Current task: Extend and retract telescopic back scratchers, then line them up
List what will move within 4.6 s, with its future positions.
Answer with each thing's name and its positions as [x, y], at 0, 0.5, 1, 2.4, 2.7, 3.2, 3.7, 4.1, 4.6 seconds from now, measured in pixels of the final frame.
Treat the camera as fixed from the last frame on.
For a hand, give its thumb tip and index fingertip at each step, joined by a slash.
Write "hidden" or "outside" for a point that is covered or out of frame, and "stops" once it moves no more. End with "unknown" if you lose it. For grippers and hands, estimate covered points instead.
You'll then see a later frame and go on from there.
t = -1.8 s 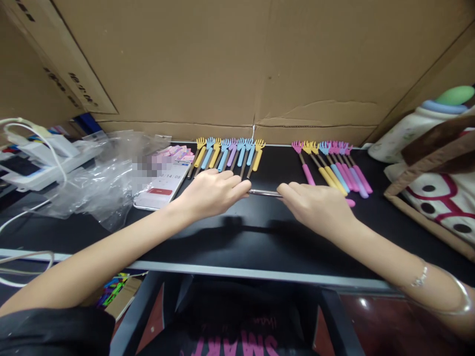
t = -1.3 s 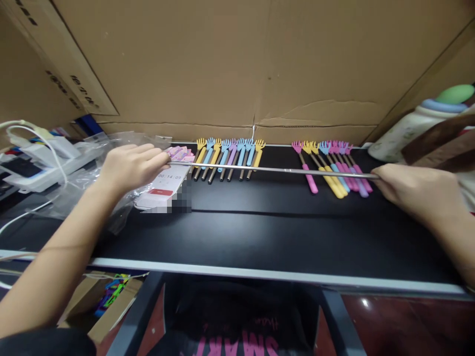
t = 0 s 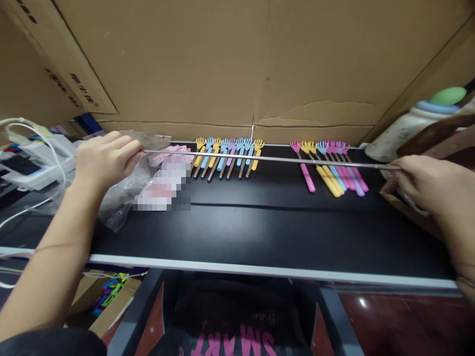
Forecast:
pink telescopic back scratcher: [273, 159] [276, 166] [277, 167] [276, 165] [277, 164] [277, 165] [277, 165] [275, 166] [268, 181]
left hand: [140, 152]/[135, 155] [154, 161]/[156, 156] [154, 161]/[153, 156] [151, 155]/[149, 152] [152, 156]/[150, 151] [146, 154]/[149, 151] [146, 154]/[149, 152] [148, 155]/[150, 156] [209, 172]/[211, 180]
right hand: [394, 171]/[394, 172] [393, 173]/[399, 167] [392, 171]/[400, 168] [393, 172]/[403, 168] [397, 173]/[403, 165] [395, 173]/[399, 170] [395, 176]/[400, 170] [389, 174]/[398, 175] [306, 181]/[308, 184]

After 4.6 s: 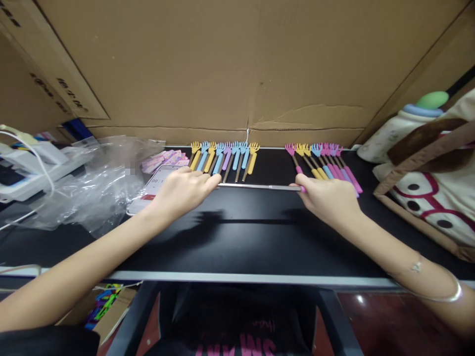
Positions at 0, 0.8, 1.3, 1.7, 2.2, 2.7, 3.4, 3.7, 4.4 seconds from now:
left hand: [203, 179]/[206, 187] [235, 185]/[234, 186] [229, 185]/[232, 180] [229, 184]/[236, 182] [235, 192]/[237, 188] [228, 180]/[228, 174] [229, 194]/[234, 176] [223, 191]/[228, 181] [230, 190]/[228, 190]
right hand: [302, 185]/[303, 187] [277, 192]/[284, 193] [284, 191]/[294, 188] [285, 191]/[292, 190] [285, 195]/[291, 191] [290, 190]/[296, 182] [286, 194]/[295, 184] [285, 197]/[298, 190] [289, 193]/[296, 192]

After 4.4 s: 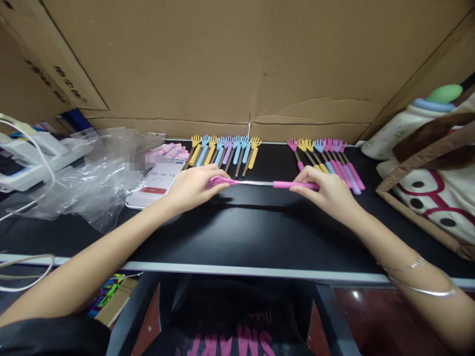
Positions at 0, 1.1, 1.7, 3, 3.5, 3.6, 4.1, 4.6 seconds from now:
pink telescopic back scratcher: [264, 183] [260, 200] [261, 199] [275, 206] [301, 211] [301, 211] [294, 202] [292, 189]
left hand: [230, 184]/[228, 183] [229, 200]/[225, 195] [229, 201]/[225, 195] [236, 197]/[235, 193] [231, 195]/[233, 198] stops
right hand: [289, 187]/[297, 187] [283, 200]/[285, 199] [285, 199]/[284, 199] [284, 206]/[281, 208] [294, 201]/[291, 204] [293, 200]/[292, 201] [294, 211]/[286, 197] [289, 197]/[284, 184]

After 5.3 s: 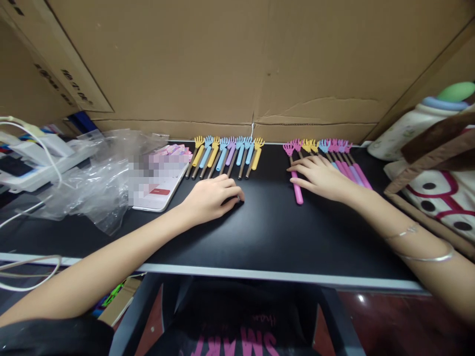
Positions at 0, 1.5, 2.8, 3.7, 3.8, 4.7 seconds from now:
right hand: [291, 180]/[289, 172] [293, 174]/[288, 163] [306, 195]/[297, 174] [299, 193]/[296, 176] [297, 193]/[296, 176] [298, 184]/[295, 171]

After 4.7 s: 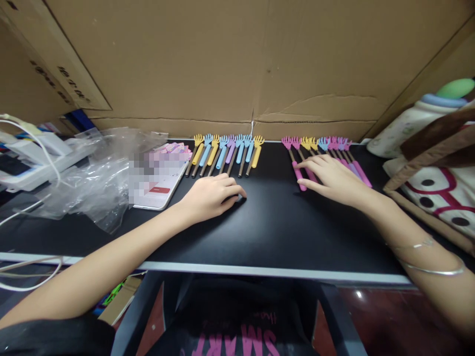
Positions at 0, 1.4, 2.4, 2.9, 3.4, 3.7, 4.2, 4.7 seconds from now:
metal back scratcher with yellow claw: [252, 156] [265, 180] [260, 226] [249, 212] [247, 208] [249, 208] [242, 188] [236, 179]
yellow handle sleeve: [256, 158] [270, 183] [266, 212] [282, 206] [280, 199] [295, 188] [308, 170] [318, 173]
left hand: [237, 196]/[242, 196] [238, 196]/[242, 198] [246, 212]/[248, 207] [236, 206]/[236, 204] [243, 210]/[244, 203] [244, 207]/[245, 204] [234, 188]/[238, 185] [232, 180]/[233, 175]
right hand: [298, 182]/[296, 168] [267, 198]/[265, 178] [273, 236]/[264, 225] [288, 208]/[285, 207] [276, 200]/[269, 193] [287, 189]/[279, 182] [308, 157]/[312, 154] [309, 152]/[302, 162]

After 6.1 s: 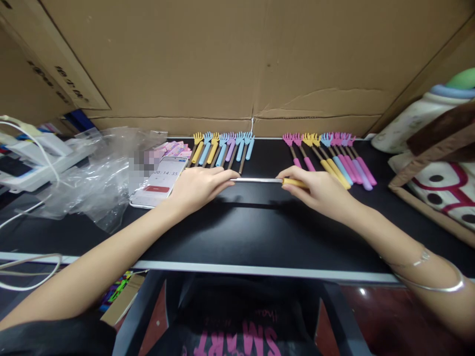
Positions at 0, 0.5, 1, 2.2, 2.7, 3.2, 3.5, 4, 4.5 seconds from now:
metal back scratcher with yellow claw: [237, 179] [237, 180] [239, 182] [240, 185] [240, 191] [238, 182] [235, 182] [235, 187] [240, 191]
yellow handle sleeve: [303, 185] [302, 186] [303, 188] [304, 189] [302, 191] [302, 189] [301, 195] [300, 202] [301, 195]
left hand: [233, 182]/[233, 177] [233, 183]/[235, 177] [234, 184]/[238, 176] [237, 187]/[238, 183] [237, 193]/[241, 197] [237, 184]/[240, 178] [231, 179]/[244, 176] [238, 187]/[244, 181] [240, 192]/[234, 196]
right hand: [284, 186]/[281, 181] [283, 187]/[281, 182] [282, 188]/[281, 186] [283, 191]/[283, 189] [283, 189]/[281, 186] [280, 190]/[277, 185] [278, 192]/[273, 195] [277, 197]/[276, 210] [276, 195]/[280, 194]

